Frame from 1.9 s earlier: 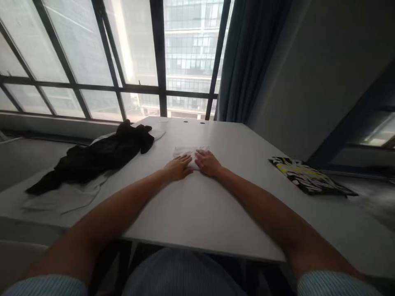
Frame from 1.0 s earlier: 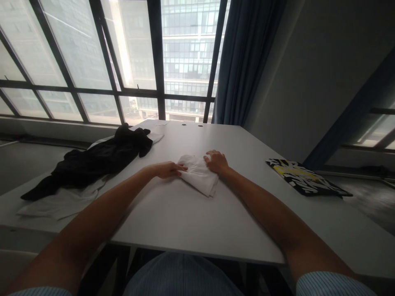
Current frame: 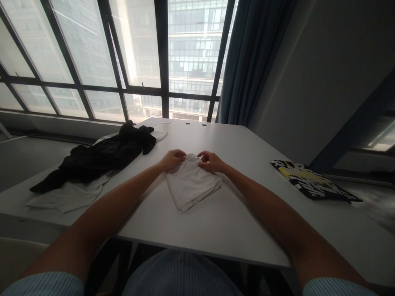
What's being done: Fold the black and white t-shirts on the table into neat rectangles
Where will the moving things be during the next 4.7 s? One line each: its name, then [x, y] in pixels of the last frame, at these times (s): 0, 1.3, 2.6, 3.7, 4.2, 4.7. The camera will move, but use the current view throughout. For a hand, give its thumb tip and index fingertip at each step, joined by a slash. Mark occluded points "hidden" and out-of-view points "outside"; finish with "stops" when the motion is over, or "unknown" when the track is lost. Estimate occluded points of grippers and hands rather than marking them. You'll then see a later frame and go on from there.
white t-shirt: [193, 182] [191, 186] [198, 170] [204, 171] stops
left hand: [187, 159]/[186, 158] [196, 173]/[194, 163] [203, 180]/[200, 166] [188, 163]/[185, 158] stops
right hand: [199, 165]/[197, 159] [190, 168]/[188, 162] [197, 164]/[197, 159] [214, 162]/[220, 157] [209, 161]/[212, 155] [205, 156]/[205, 157]

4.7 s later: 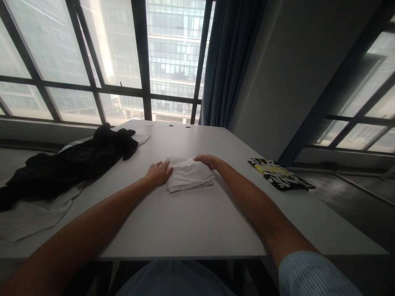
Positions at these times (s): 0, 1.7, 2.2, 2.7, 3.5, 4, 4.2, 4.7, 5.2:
white t-shirt: [189, 174] [270, 148] [276, 163] [276, 166] [283, 172] stops
black Nike t-shirt: [75, 160] [75, 160] [75, 160] [75, 160] [75, 160] [75, 160] [72, 167] [75, 166] [114, 164]
left hand: [172, 168]/[170, 161] [174, 173]/[172, 167] [174, 172]/[172, 166] [174, 172]/[172, 166] [175, 173]/[173, 167] [115, 158]/[108, 153] [112, 156]/[110, 158] [115, 155]/[114, 154] [155, 161]/[153, 164]
right hand: [189, 159]/[190, 160] [277, 141]/[288, 134] [295, 163]/[296, 159] [284, 162]/[293, 159] [261, 170]/[261, 171] [241, 168]/[243, 167] [237, 170]/[238, 170] stops

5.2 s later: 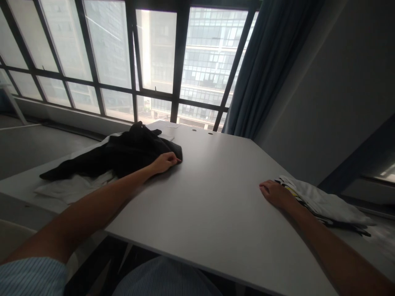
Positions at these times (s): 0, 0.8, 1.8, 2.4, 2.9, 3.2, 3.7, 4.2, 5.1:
black Nike t-shirt: [141, 157] [184, 165] hidden [203, 179] [197, 174] [198, 175] [195, 174] [202, 166] [200, 179]
left hand: [177, 162]/[176, 164] [146, 181]/[160, 166] unknown
right hand: [261, 187]/[259, 188] [230, 158]/[227, 157] [246, 152]/[247, 157] [229, 184]/[229, 177] [239, 183]/[240, 182] [253, 188]/[257, 191] [234, 180]/[228, 176] [257, 178]/[259, 176] [240, 185]/[239, 181]

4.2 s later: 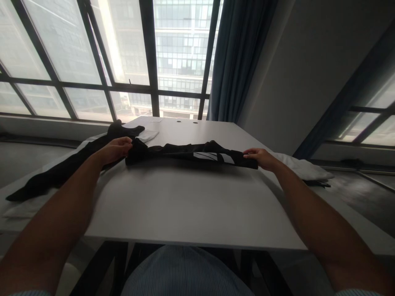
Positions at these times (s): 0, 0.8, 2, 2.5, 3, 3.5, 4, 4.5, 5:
black Nike t-shirt: [190, 155] [190, 168] [185, 167] [188, 168] [189, 167] [186, 161] [189, 161] stops
right hand: [241, 157]/[242, 155] [227, 166]/[226, 162] [217, 161]/[219, 158] [222, 147]/[227, 143] [229, 160]/[233, 156] [213, 156]/[215, 152] [240, 161]/[238, 159] [262, 175]/[247, 170] [254, 172]/[245, 170]

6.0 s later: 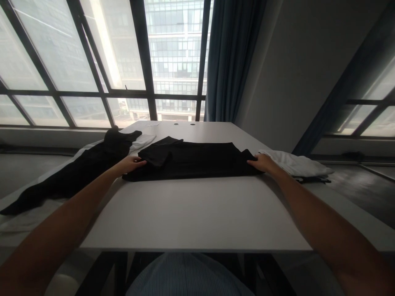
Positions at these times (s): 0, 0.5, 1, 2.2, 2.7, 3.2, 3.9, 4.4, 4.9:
black Nike t-shirt: [193, 160] [193, 159] [192, 160] [194, 161] [190, 161] [189, 169] stops
left hand: [148, 164]/[143, 166] [143, 156]/[141, 157] [149, 164]/[156, 161] [157, 166]/[156, 159] [145, 167]/[143, 161] [147, 172]/[150, 159] [173, 174]/[174, 165] [172, 174]/[173, 164] [185, 198]/[196, 186]
right hand: [248, 162]/[251, 163] [248, 164]/[252, 165] [236, 164]/[235, 162] [228, 163]/[230, 159] [232, 163]/[234, 159] [227, 166]/[230, 161] [209, 175]/[207, 165] [232, 163]/[231, 159] [204, 179]/[202, 167]

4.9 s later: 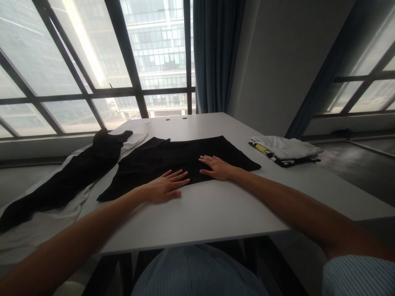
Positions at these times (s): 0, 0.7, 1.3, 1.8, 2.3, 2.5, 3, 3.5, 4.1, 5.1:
black Nike t-shirt: [184, 162] [184, 162] [186, 171] [189, 178] [186, 167] [188, 168] [190, 169] [191, 169] [189, 169] [194, 166]
left hand: [181, 194]/[191, 181] [145, 171]/[143, 162] [143, 156]/[139, 158] [156, 144]/[152, 144] [137, 148]/[136, 146] [132, 174]/[141, 170] [142, 164]/[143, 165] [151, 161]/[148, 165] [155, 163]/[152, 157] [174, 179]/[174, 166]
right hand: [199, 172]/[196, 160] [214, 163]/[212, 157] [222, 151]/[221, 146] [219, 149]/[216, 144] [227, 149]/[226, 146] [236, 151]/[231, 150] [236, 148]/[234, 149] [243, 151]/[239, 150] [218, 155]/[217, 149] [229, 150]/[232, 146]

